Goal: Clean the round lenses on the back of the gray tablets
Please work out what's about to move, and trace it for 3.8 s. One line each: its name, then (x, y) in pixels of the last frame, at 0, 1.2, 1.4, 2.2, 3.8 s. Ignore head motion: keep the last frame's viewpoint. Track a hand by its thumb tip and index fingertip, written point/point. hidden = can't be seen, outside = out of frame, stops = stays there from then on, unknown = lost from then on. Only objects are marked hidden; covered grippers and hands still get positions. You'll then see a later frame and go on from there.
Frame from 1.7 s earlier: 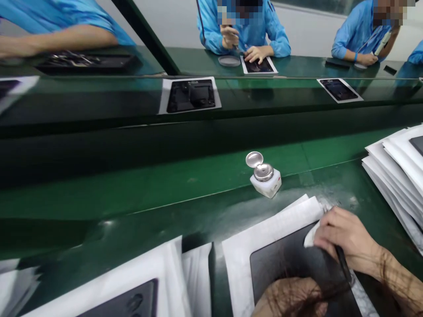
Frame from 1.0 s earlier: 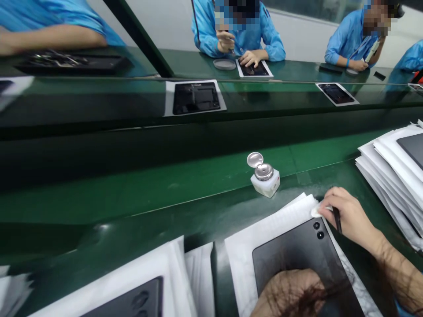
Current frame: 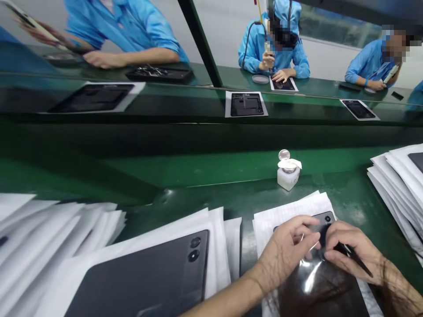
black tweezers: (354, 256) (353, 260) (355, 259) (355, 252) (368, 249)
clear plastic film sheet: (309, 242) (324, 241) (323, 245) (329, 249) (330, 249)
left hand: (319, 236)/(317, 230) (323, 246)/(325, 238) (323, 246)/(326, 245) (325, 250)/(333, 244) (325, 253)/(328, 252)
right hand: (328, 258)/(328, 264) (332, 254)/(329, 259) (332, 256)/(327, 253) (333, 250)/(335, 261) (342, 257)/(346, 256)

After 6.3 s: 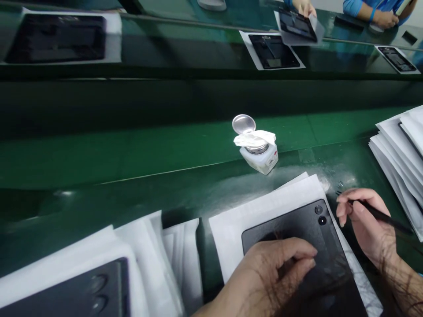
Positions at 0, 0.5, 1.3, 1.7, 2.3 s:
black tweezers: (378, 214) (358, 273) (371, 244) (369, 245) (358, 209)
left hand: (312, 262)/(314, 266) (311, 260)/(320, 247) (313, 248)/(310, 249) (314, 249)/(312, 252) (308, 257)/(311, 261)
right hand: (352, 209)/(347, 202) (324, 259)/(319, 232) (342, 257)/(357, 255) (335, 255)/(349, 257) (340, 213)/(351, 215)

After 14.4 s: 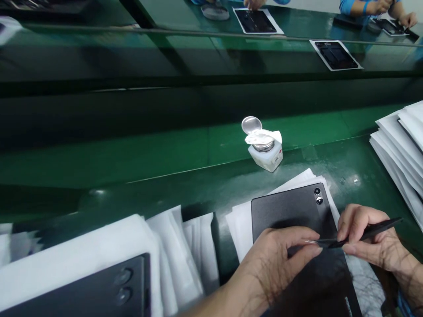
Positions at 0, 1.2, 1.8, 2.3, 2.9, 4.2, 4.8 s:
black tweezers: (364, 232) (347, 186) (347, 185) (366, 187) (360, 212) (350, 193) (351, 193)
left hand: (319, 247)/(320, 245) (317, 248)/(317, 258) (318, 250)/(319, 258) unknown
right hand: (341, 251)/(354, 248) (328, 184)/(337, 189) (328, 184)/(337, 188) (348, 192)/(356, 191) (342, 231)/(349, 223) (331, 193)/(341, 196) (331, 193)/(340, 196)

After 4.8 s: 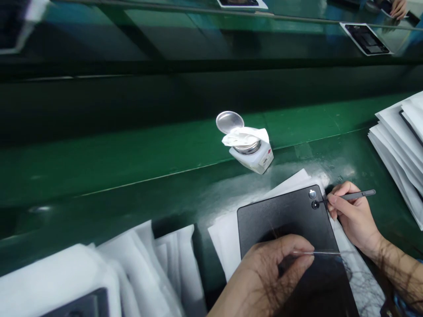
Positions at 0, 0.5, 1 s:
black tweezers: (350, 196) (364, 216) (342, 221)
left hand: (316, 249)/(317, 249) (310, 263)/(314, 268) unknown
right hand: (329, 196)/(339, 199) (342, 203)/(333, 201) (329, 217)/(310, 210)

